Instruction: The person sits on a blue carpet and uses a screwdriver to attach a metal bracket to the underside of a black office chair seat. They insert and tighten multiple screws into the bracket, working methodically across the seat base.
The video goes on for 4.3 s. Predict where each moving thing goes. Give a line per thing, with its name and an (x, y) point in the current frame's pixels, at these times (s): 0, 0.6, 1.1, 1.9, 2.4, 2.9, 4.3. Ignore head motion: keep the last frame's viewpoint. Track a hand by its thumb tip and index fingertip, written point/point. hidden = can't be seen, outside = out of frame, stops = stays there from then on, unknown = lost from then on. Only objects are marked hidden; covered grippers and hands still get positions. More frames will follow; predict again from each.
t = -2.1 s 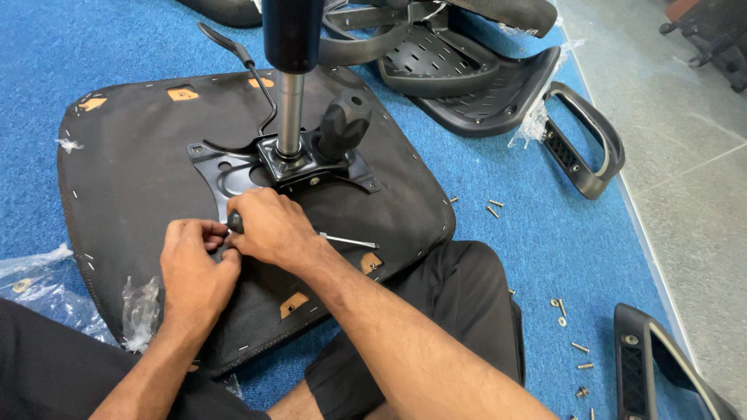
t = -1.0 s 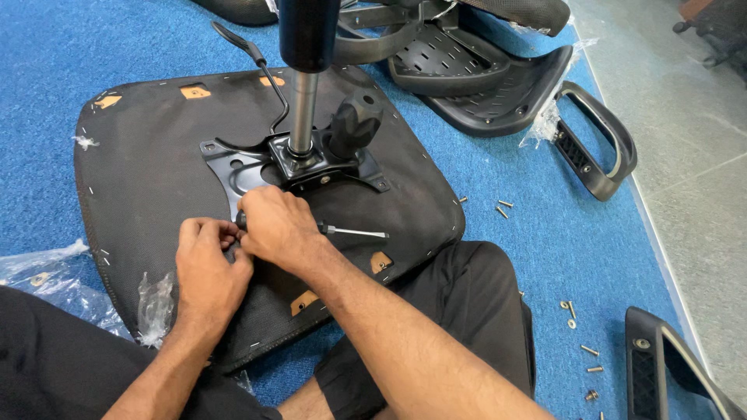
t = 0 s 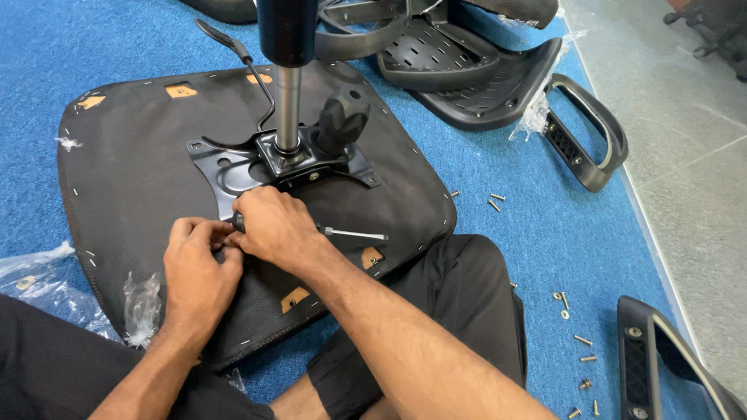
black-handled screwdriver: (310, 229) (280, 175) (293, 184) (261, 169) (245, 172) (232, 185) (215, 187)
left hand: (230, 246)/(227, 229) (239, 231)/(229, 229) (238, 234)/(220, 233) (226, 243)/(229, 225) (231, 240)/(228, 224) stops
right hand: (235, 235)/(240, 210) (240, 179)/(246, 137) (260, 197)/(268, 157) (253, 136)/(266, 101) (236, 151)/(239, 112) (213, 168)/(212, 127) (199, 149)/(166, 117)

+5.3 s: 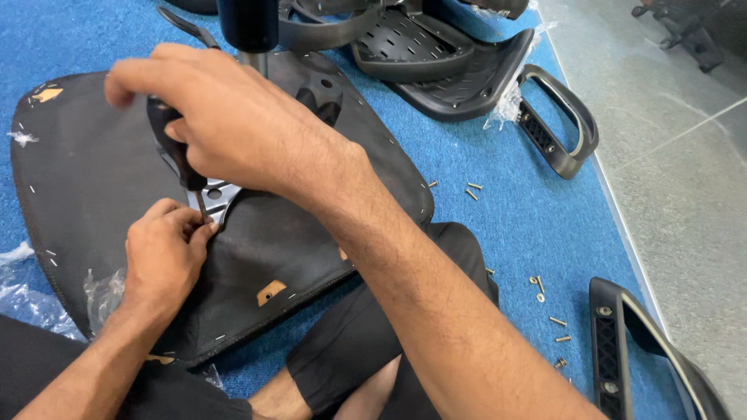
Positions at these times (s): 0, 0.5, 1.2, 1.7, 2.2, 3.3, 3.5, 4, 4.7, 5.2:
black-handled screwdriver: (188, 167) (189, 170) (196, 163) (185, 174) (183, 166) (179, 168) (182, 171) (171, 170) (190, 174) (184, 173)
right hand: (171, 122)/(128, 91) (160, 128)/(148, 91) (172, 119)/(150, 90) (154, 144)/(138, 109) (182, 126)/(133, 106) (149, 127)/(126, 104) (152, 129)/(137, 102) (133, 143)/(77, 85) (165, 137)/(142, 106) (165, 140)/(117, 108)

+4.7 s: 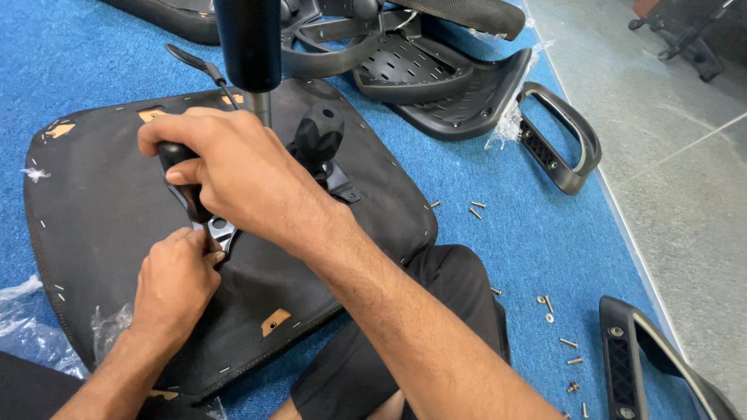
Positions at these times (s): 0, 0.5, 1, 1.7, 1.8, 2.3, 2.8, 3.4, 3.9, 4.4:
black-handled screwdriver: (193, 203) (187, 203) (184, 199) (193, 198) (191, 197) (195, 200) (203, 196) (187, 197) (195, 195) (210, 194)
right hand: (168, 169)/(146, 141) (168, 172)/(123, 145) (157, 175)/(108, 148) (155, 164)/(128, 120) (169, 169)/(124, 125) (166, 172)/(154, 132) (185, 165)/(146, 126) (163, 172)/(129, 137) (111, 117)/(162, 169) (175, 104)/(180, 161)

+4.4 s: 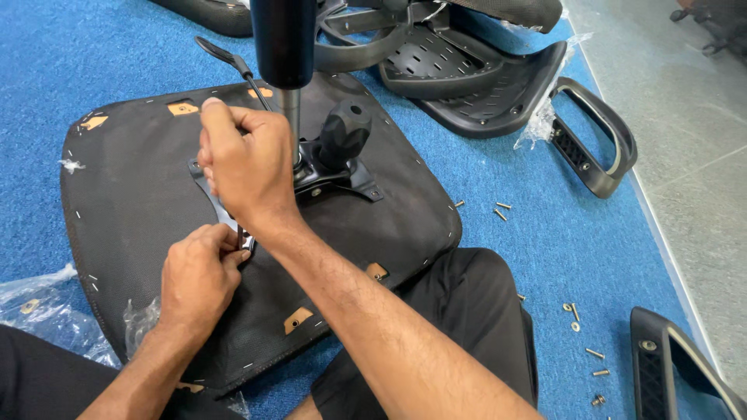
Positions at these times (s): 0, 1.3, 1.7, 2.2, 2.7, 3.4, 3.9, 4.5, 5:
black-handled screwdriver: (236, 192) (235, 196) (236, 190) (231, 191) (213, 198) (245, 190) (234, 198) (231, 193) (235, 201)
left hand: (244, 250)/(235, 242) (246, 252)/(238, 245) (229, 260)/(227, 240) (249, 247)/(240, 241) (247, 246)/(236, 244) (242, 251)/(238, 246) (244, 254)/(235, 240) (242, 251)/(237, 240) (242, 245)/(235, 235)
right hand: (205, 103)/(208, 159) (222, 115)/(209, 162) (209, 96)/(220, 153) (214, 105)/(202, 150) (169, 114)/(183, 178) (270, 121)/(232, 168) (211, 113)/(210, 169) (197, 111)/(198, 166) (215, 123)/(218, 178)

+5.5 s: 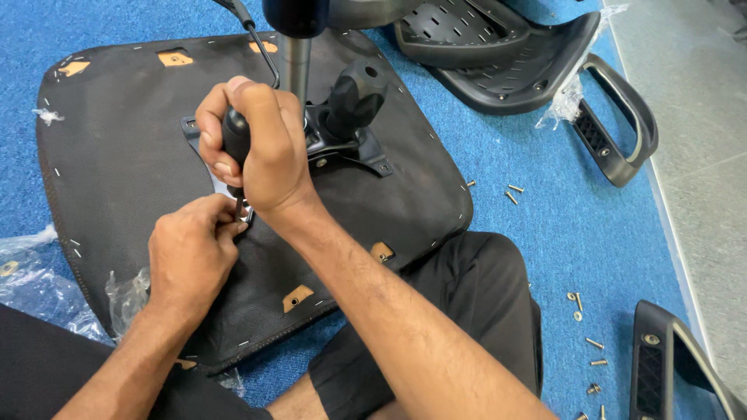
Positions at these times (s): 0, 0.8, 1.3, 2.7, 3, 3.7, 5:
right hand: (237, 86)/(218, 146) (257, 72)/(239, 135) (248, 88)/(228, 146) (231, 97)/(212, 146) (207, 90)/(205, 136) (211, 78)/(212, 145) (206, 51)/(227, 121)

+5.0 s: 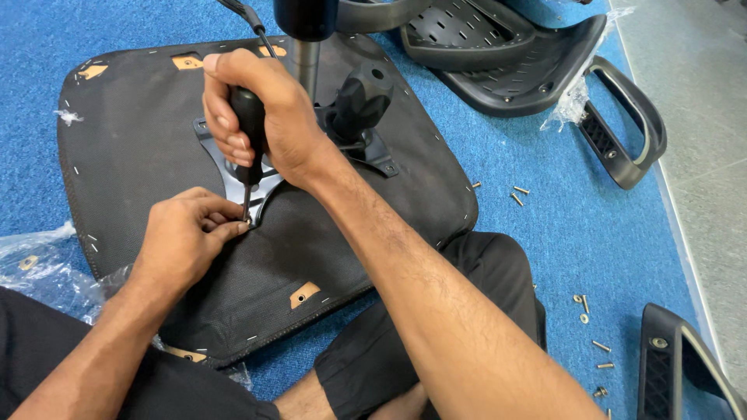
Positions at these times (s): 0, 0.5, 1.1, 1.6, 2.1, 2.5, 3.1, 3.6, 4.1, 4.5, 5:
black-handled screwdriver: (249, 161) (225, 175) (230, 169) (228, 168) (244, 154) (240, 155) (230, 166) (249, 159) (228, 158) (233, 158) (233, 165)
left hand: (242, 227)/(239, 212) (243, 222)/(244, 214) (245, 222)/(243, 213) stops
right hand: (216, 56)/(235, 123) (166, 95)/(191, 158) (178, 92)/(199, 150) (159, 88)/(197, 150) (210, 61)/(230, 121) (210, 66)/(216, 125) (186, 75)/(202, 138) (221, 55)/(220, 110) (183, 65)/(207, 130) (214, 68)/(217, 128) (208, 71)/(212, 130)

